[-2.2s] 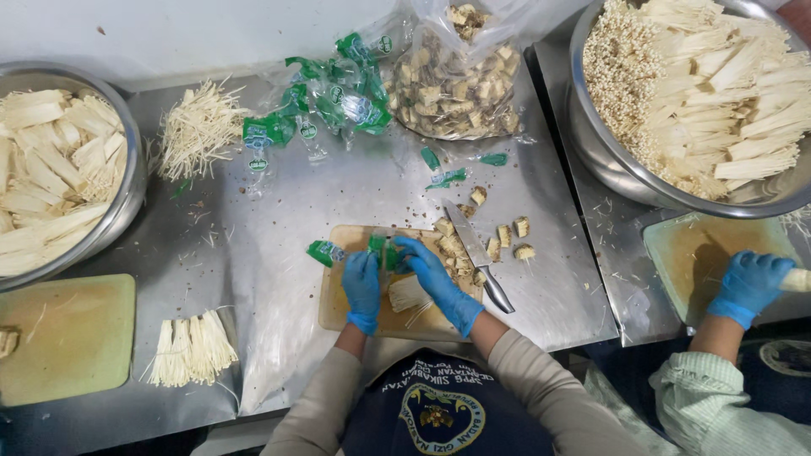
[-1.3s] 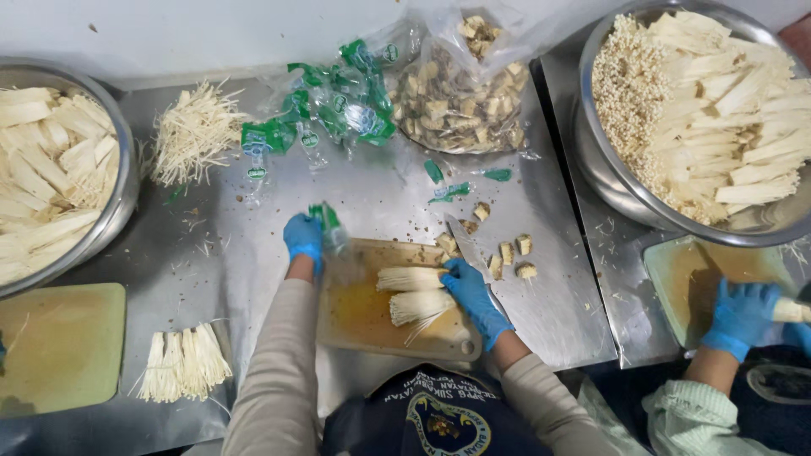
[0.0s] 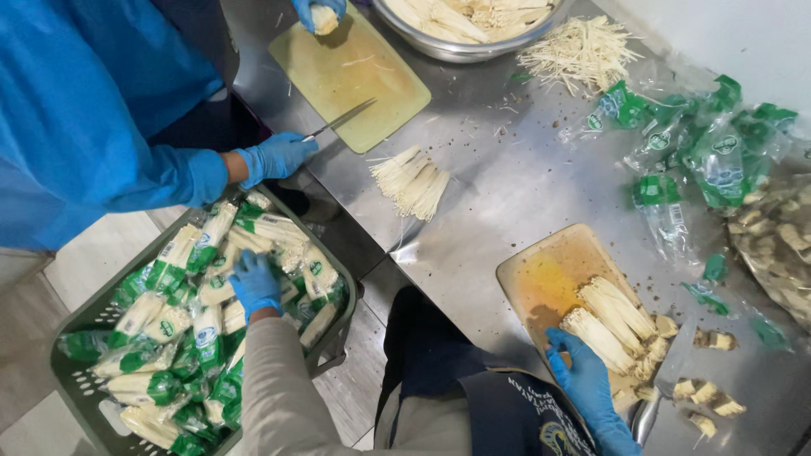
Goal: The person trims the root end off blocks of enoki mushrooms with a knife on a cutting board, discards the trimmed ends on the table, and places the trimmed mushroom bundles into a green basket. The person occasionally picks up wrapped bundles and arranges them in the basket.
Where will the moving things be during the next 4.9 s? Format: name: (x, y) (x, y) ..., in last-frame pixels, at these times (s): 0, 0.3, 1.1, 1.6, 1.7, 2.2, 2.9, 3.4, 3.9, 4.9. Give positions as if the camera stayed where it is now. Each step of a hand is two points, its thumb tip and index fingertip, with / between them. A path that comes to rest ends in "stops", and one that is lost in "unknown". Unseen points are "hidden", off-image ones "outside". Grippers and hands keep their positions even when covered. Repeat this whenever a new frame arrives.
enoki mushroom bundle: hidden (317, 267) (607, 355) (627, 340) (604, 317) (583, 282) (708, 327) hidden hidden hidden
green and clear plastic wrapper: hidden (317, 262) (574, 344) (607, 329) (630, 317) (540, 300) (605, 170) hidden hidden hidden
left hand: (275, 260)/(258, 242) (333, 257)/(315, 239) (571, 334)/(579, 329) (561, 313)/(561, 312) (547, 291)/(544, 299) (543, 271)/(541, 280) (616, 107)/(619, 102) (304, 262)/(278, 243) (280, 197)/(231, 219) (574, 302)/(573, 297)
right hand: (550, 350)/(554, 332) (543, 337)/(543, 320) (597, 348)/(597, 342) (640, 317)/(628, 319) (679, 322)/(667, 312) (580, 274)/(583, 255) (687, 323)/(704, 319) (632, 341)/(654, 340) (565, 307)/(576, 293) (566, 305)/(567, 299)

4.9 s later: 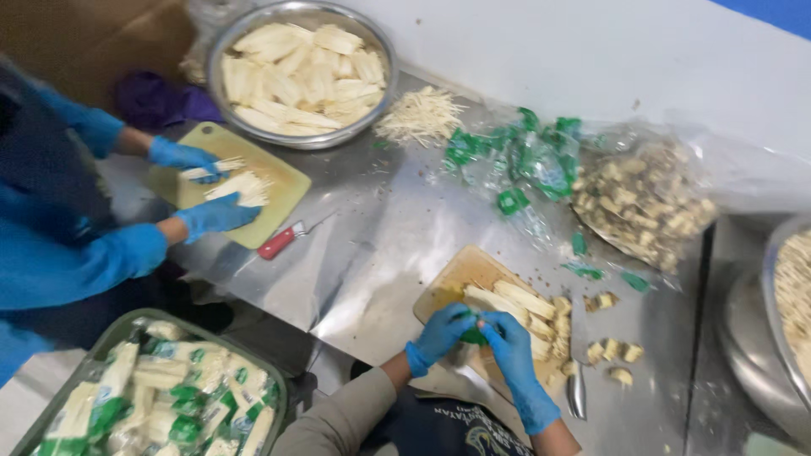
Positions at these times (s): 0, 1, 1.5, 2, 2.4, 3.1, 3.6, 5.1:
steel kitchen knife: (578, 355) (578, 355) (578, 355) (578, 355) (578, 355) (578, 355) (584, 342) (547, 404)
enoki mushroom bundle: (519, 341) (519, 341) (519, 341) (519, 341) (519, 341) (507, 351) (499, 359) (520, 360)
enoki mushroom bundle: hidden (504, 304) (504, 304) (504, 304) (504, 304) (504, 304) (539, 344) (585, 360)
enoki mushroom bundle: (471, 345) (485, 350) (485, 344) (454, 322) (500, 302) (510, 306) (507, 313) (507, 313)
green and clear plastic wrapper: (473, 332) (464, 355) (444, 347) (441, 374) (360, 272) (465, 97) stops
left hand: (481, 317)/(481, 313) (477, 335)/(483, 331) (441, 305)/(446, 312) (443, 376)/(439, 380) (381, 238)/(380, 247) (509, 375)/(527, 330) (497, 383)/(519, 351) (507, 387)/(516, 330)
right hand: (480, 322)/(480, 317) (485, 334)/(479, 333) (547, 328)/(533, 329) (433, 329)/(436, 295) (500, 313)/(515, 298) (526, 356)/(533, 358) (553, 379)/(576, 355) (514, 433)/(523, 421)

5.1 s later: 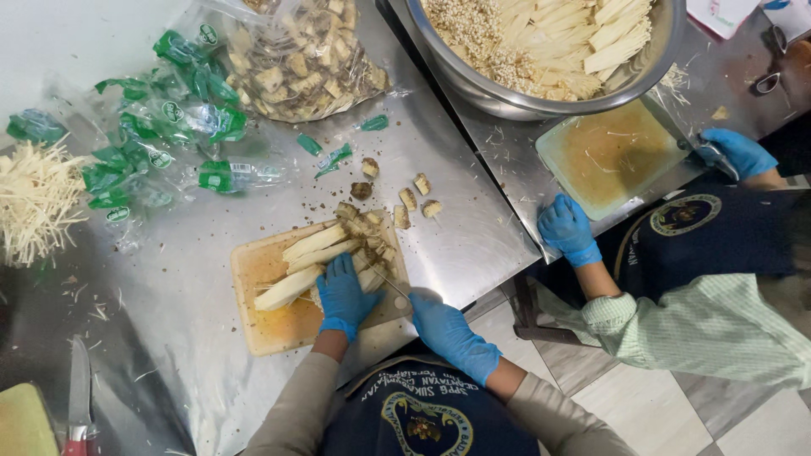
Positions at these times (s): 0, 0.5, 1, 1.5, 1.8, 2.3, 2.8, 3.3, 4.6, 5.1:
steel kitchen knife: (398, 290) (389, 285) (383, 276) (372, 282) (365, 286) (381, 257) (374, 260) (374, 258) (368, 258) (354, 251)
enoki mushroom bundle: (355, 282) (349, 291) (350, 294) (479, 213) (515, 182) stops
enoki mushroom bundle: (322, 255) (322, 255) (322, 255) (322, 255) (322, 255) (322, 255) (322, 255) (327, 243) (255, 306) (137, 399)
enoki mushroom bundle: (355, 263) (357, 280) (358, 287) (490, 200) (524, 170) (613, 159) stops
enoki mushroom bundle: (288, 288) (288, 288) (288, 288) (288, 288) (288, 288) (296, 276) (327, 263) (318, 261) (257, 309) (138, 401)
left hand: (383, 293)/(344, 251) (384, 293)/(350, 256) (370, 310)/(348, 267) (491, 238)/(481, 190) (541, 213)/(557, 175) (296, 288)/(286, 249) (342, 276)/(327, 247) (340, 263)/(321, 228) (282, 314)/(255, 299) (225, 278)/(192, 271)
right hand: (417, 314)/(415, 298) (415, 314)/(413, 305) (408, 306)/(404, 293) (387, 290)/(379, 277) (571, 216)/(569, 206) (426, 266)/(421, 245) (409, 293)/(405, 278) (409, 293)/(406, 272) (406, 284)/(410, 274) (395, 270)/(394, 259)

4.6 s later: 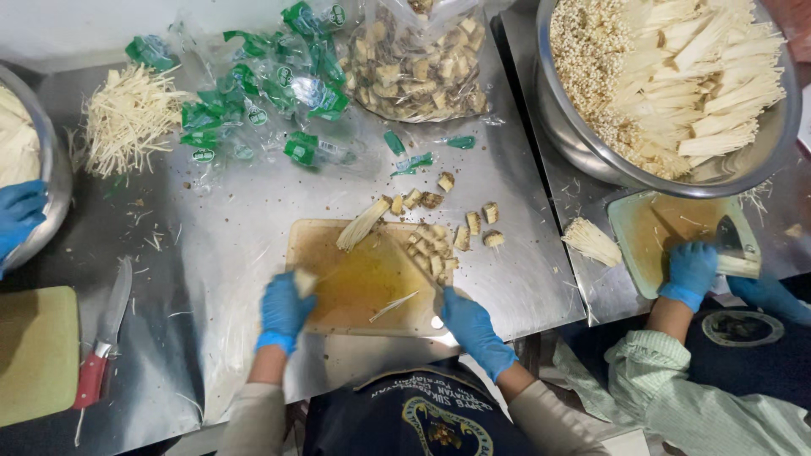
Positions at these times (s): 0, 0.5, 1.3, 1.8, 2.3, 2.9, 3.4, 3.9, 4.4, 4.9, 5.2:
steel kitchen knife: (421, 269) (410, 258) (389, 264) (399, 264) (426, 250) (415, 252) (399, 244) stops
enoki mushroom bundle: (302, 281) (172, 336) hidden hidden hidden hidden hidden hidden hidden hidden hidden
enoki mushroom bundle: (362, 224) (362, 224) (368, 259) (319, 266) (168, 330) (168, 330) (168, 330) (168, 330) (168, 330) hidden hidden
enoki mushroom bundle: (302, 284) (172, 338) hidden hidden hidden hidden hidden hidden hidden hidden hidden
enoki mushroom bundle: hidden hidden hidden hidden hidden hidden hidden outside outside (309, 374) (325, 325)
green and clear plastic wrapper: hidden hidden hidden hidden hidden hidden hidden outside outside (266, 398) (297, 356)
left hand: (317, 294)/(296, 273) (281, 245)/(254, 230) (383, 265)/(371, 249) (328, 262)/(320, 260) (400, 305)/(399, 291) (225, 220)/(226, 220) outside (201, 455)/outside outside (312, 407)/(289, 383) (311, 336)/(304, 324)
right hand: (442, 302)/(447, 293) (436, 286)/(436, 275) (412, 294)/(411, 276) (420, 279)/(419, 263) (442, 280)/(444, 262) (438, 281)/(440, 258) (418, 268)/(422, 237) (354, 302)/(337, 273) (348, 340)/(326, 320) (273, 350)/(254, 334) (322, 321)/(318, 312)

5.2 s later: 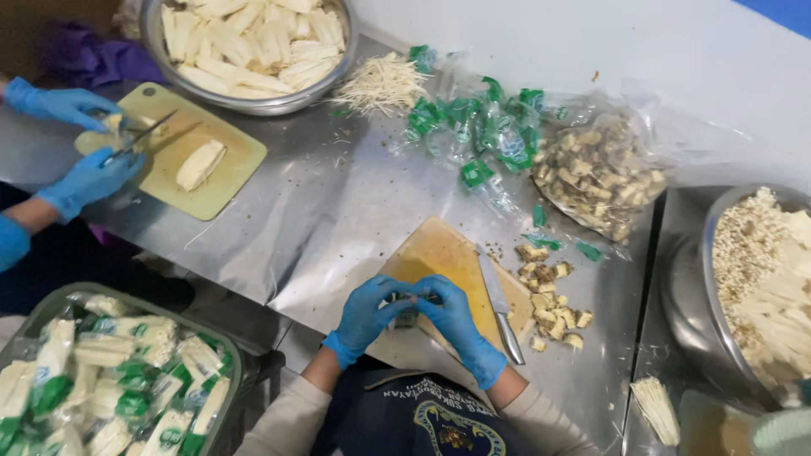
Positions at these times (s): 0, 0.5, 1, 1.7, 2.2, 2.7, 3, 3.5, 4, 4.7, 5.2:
steel kitchen knife: (498, 304) (498, 304) (498, 304) (498, 304) (498, 304) (502, 296) (504, 306) (486, 287) (494, 306) (483, 283) (484, 276)
enoki mushroom bundle: (403, 310) (417, 320) (413, 317) (424, 323) (458, 288) (463, 290) (460, 291) (449, 304) (270, 257) stops
enoki mushroom bundle: hidden hidden hidden hidden hidden hidden hidden hidden hidden (136, 334) (401, 288)
green and clear plastic wrapper: (404, 307) (426, 311) (417, 306) (431, 311) (336, 212) stops
green and clear plastic wrapper: hidden hidden hidden hidden hidden hidden hidden hidden hidden (136, 334) (406, 279)
left hand: (407, 305)/(408, 293) (428, 303)/(432, 298) (413, 286)/(423, 279) (425, 291)/(427, 291) (305, 207)/(303, 198) (290, 300)/(271, 278) (474, 320)/(490, 284) (478, 300)/(482, 292) (307, 244)/(278, 217) (113, 311)/(112, 329) (398, 327)/(393, 297)
right hand: (413, 303)/(415, 294) (434, 299)/(435, 302) (491, 276)/(497, 260) (439, 312)/(433, 294) (484, 294)/(486, 290) (508, 327)/(517, 307) (501, 342)/(512, 327) (483, 325)/(491, 314) (493, 331)/(500, 332) (477, 310)/(494, 285) (432, 275)/(426, 259)

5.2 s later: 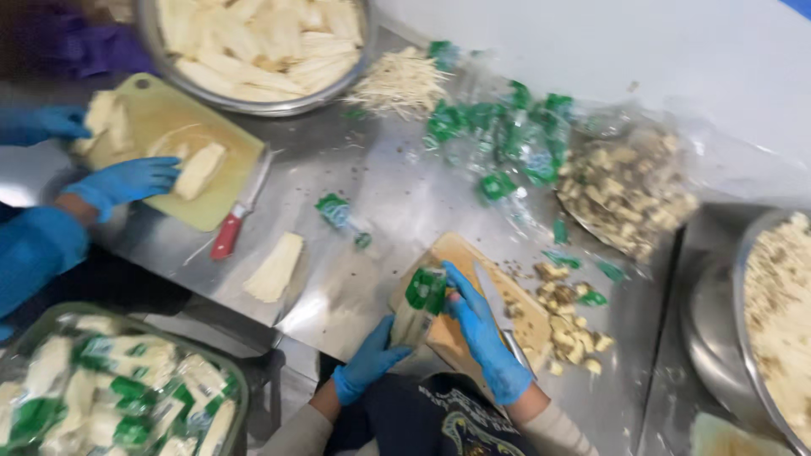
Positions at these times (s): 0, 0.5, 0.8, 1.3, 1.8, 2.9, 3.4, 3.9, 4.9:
enoki mushroom bundle: (416, 308) (469, 328) (465, 349) (485, 319) (479, 311) (463, 338) (466, 336) (507, 289) (488, 208)
green and clear plastic wrapper: (422, 298) (468, 325) (461, 340) (495, 321) (479, 315) (459, 340) (459, 338) (514, 290) (453, 171)
left hand: (412, 347)/(405, 314) (467, 318)/(466, 312) (466, 327)/(468, 320) (364, 296)/(366, 274) (486, 317)/(486, 291) (469, 334)/(466, 325) (469, 326)/(466, 328) (397, 264)/(399, 271) (148, 313)/(102, 343)
right hand: (451, 299)/(444, 279) (477, 324)/(478, 315) (471, 327)/(472, 324) (526, 308)/(515, 307) (491, 302)/(488, 298) (474, 340)/(476, 324) (474, 336)/(472, 330) (555, 284)/(549, 284) (506, 228)/(523, 197)

